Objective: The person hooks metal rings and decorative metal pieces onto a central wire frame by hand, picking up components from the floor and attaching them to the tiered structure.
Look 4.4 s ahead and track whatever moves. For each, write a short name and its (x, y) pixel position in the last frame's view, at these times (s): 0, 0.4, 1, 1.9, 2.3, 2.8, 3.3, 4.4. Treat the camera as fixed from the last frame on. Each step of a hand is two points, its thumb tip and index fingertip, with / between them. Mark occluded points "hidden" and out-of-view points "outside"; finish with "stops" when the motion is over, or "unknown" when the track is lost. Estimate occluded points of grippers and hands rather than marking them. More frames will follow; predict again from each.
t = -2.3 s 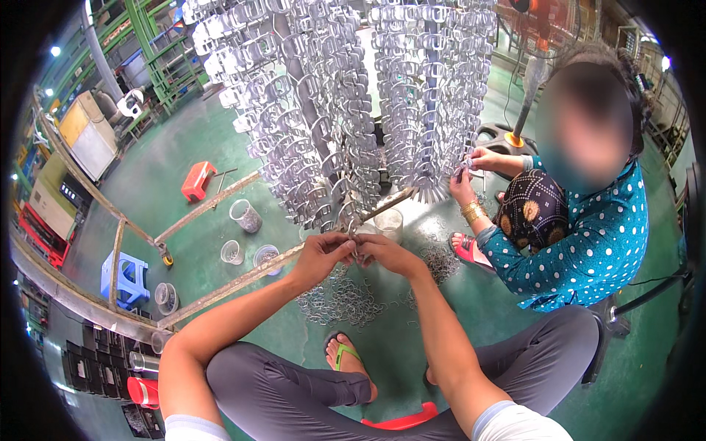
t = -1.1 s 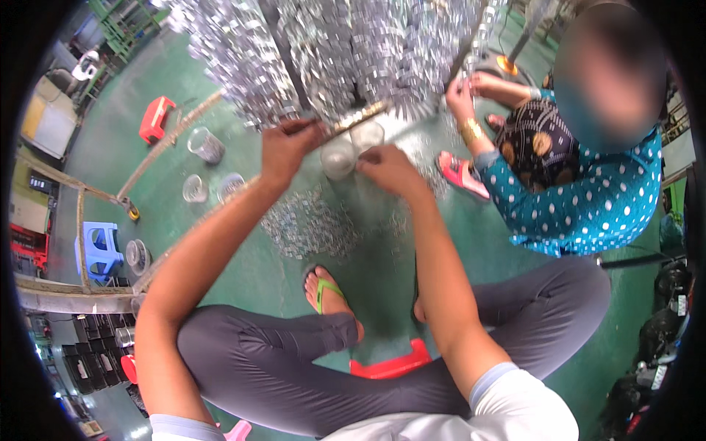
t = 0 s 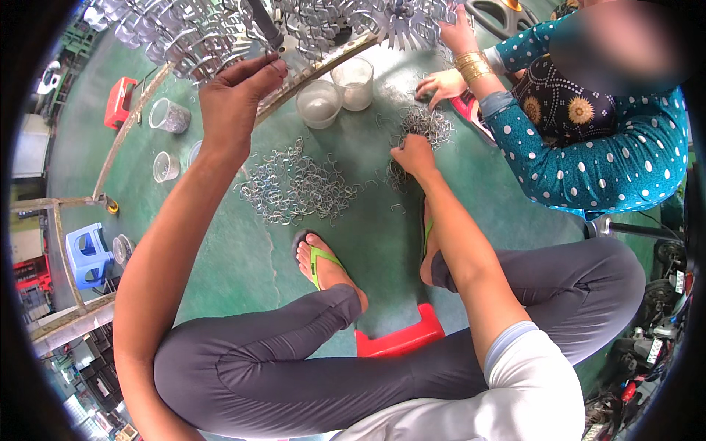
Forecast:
small wire hook: hidden (400, 141) (388, 154) (338, 100) hidden hidden hidden hidden
left hand: (277, 66)/(274, 60) (279, 65)/(276, 59) (278, 76)/(275, 71) (286, 86)/(285, 78) (282, 93)/(277, 80) (259, 186)/(253, 161) (264, 345)/(248, 323) (342, 346)/(310, 289)
right hand: (398, 151)/(404, 148) (400, 147)/(400, 143) (392, 158)/(390, 155) (350, 106)/(347, 101) (394, 151)/(393, 148) (392, 147)/(401, 147) (375, 152)/(384, 150) outside

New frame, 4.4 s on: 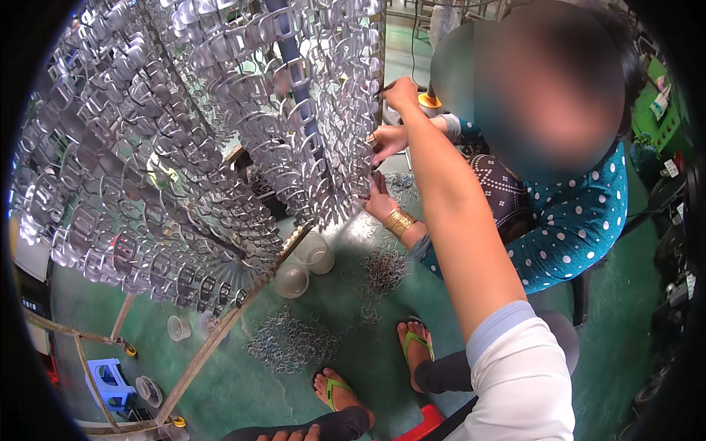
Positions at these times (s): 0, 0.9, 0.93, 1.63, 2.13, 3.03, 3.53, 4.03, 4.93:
silver metal buckle: (381, 94) (356, 223) (352, 230) hidden hidden hidden hidden hidden (290, 326)
left hand: outside/(310, 429) outside outside (319, 376)/(313, 374) outside (443, 440)/(436, 429) (457, 434)/(447, 430) outside (251, 356)/(251, 345)
right hand: (383, 93)/(389, 88) (354, 234)/(360, 229) (349, 243)/(355, 236) (364, 285)/(371, 284) (343, 313)/(347, 299) (377, 323)/(379, 305) (377, 324)/(378, 308) (373, 332)/(374, 317) (295, 329)/(300, 320)

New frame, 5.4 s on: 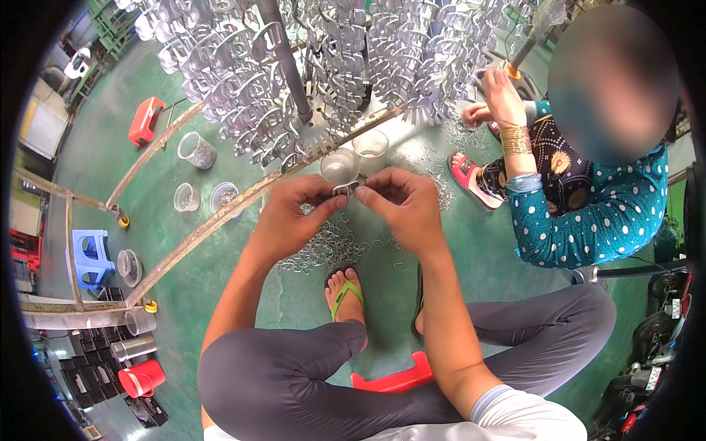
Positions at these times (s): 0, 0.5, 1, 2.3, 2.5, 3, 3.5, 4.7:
silver metal buckle: (346, 189) (347, 203) (361, 184) (322, 142) (325, 141) (324, 148) hidden hidden
left hand: (343, 202)/(341, 196) (347, 214)/(345, 206) (347, 193)/(345, 189) (312, 145)/(304, 135) (318, 142)/(313, 132) (314, 150)/(313, 143) (344, 285)/(340, 276) (341, 313)/(344, 292)
right hand: (362, 192)/(363, 189) (360, 200)/(362, 197) (372, 183)/(373, 181) (336, 159)/(339, 154) (340, 155)/(345, 151) (343, 160)/(347, 155) (456, 90)/(460, 87) (480, 26)/(483, 27)

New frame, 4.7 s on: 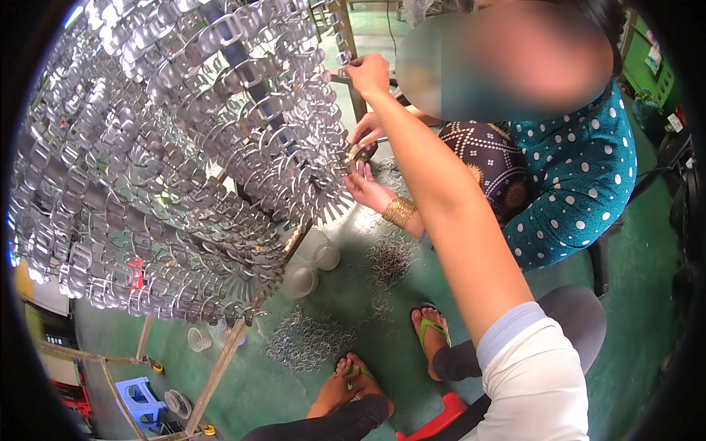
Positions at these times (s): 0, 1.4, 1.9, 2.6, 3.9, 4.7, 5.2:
silver metal buckle: (344, 71) (271, 321) (268, 307) (267, 321) hidden hidden hidden
left hand: (363, 387)/(359, 368) (252, 308)/(252, 296) (264, 311)/(260, 297) (259, 327)/(255, 320) (365, 386)/(349, 363) stops
right hand: (345, 68)/(349, 67) (273, 320)/(275, 313) (277, 319)/(279, 312) (280, 328)/(280, 319) (347, 43)/(350, 42) (343, 44)/(353, 42) (340, 43)/(352, 42)

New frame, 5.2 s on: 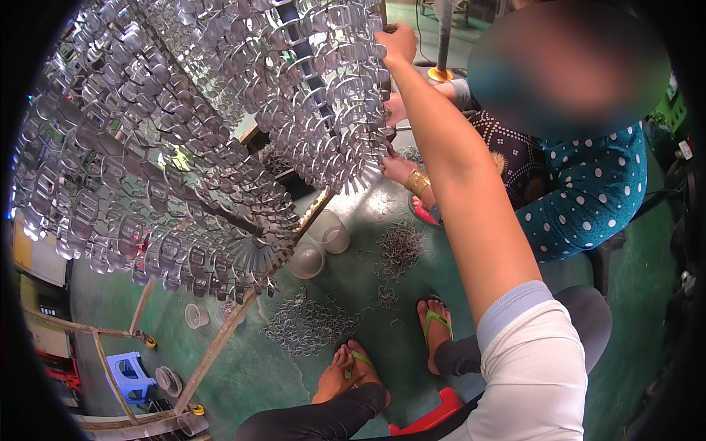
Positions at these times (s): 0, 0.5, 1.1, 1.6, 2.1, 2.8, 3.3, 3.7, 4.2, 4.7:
silver metal buckle: (377, 40) (391, 35) (362, 208) (293, 312) (272, 305) (265, 308) hidden hidden hidden hidden
silver metal buckle: hidden hidden hidden hidden hidden hidden hidden hidden (371, 17) (421, 60)
left hand: (365, 376)/(350, 352) (365, 374)/(350, 351) (349, 343)/(341, 334) (235, 281)/(247, 271) (249, 296)/(254, 285) (263, 318)/(264, 307) (274, 311)/(276, 302) (373, 370)/(359, 342) (374, 375)/(360, 347) (379, 363)/(367, 338)
right hand: (371, 30)/(383, 30) (391, 25)/(398, 27) (369, 186)/(367, 182) (294, 306)/(295, 296) (277, 317)/(277, 309) (274, 323)/(276, 317) (314, 250)/(319, 242) (391, 24)/(393, 27) (376, 12)/(378, 12) (420, 69)/(422, 71)

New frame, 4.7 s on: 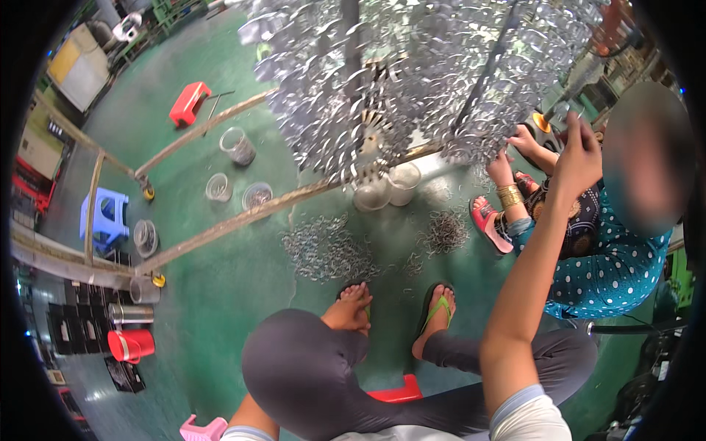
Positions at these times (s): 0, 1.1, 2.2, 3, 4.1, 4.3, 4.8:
silver metal buckle: (571, 110) (324, 212) (320, 221) (319, 201) hidden hidden hidden
left hand: (367, 325)/(368, 296) (316, 181)/(327, 179) (312, 206)/(318, 198) (299, 205)/(309, 192) (364, 313)/(355, 307) (364, 309)/(356, 305) (362, 310)/(350, 302)
right hand: (569, 115)/(566, 117) (327, 217)/(331, 211) (324, 225)/(328, 217) (402, 194)/(406, 185) (536, 30)/(541, 28) (541, 29)/(546, 30) (551, 32)/(549, 35)

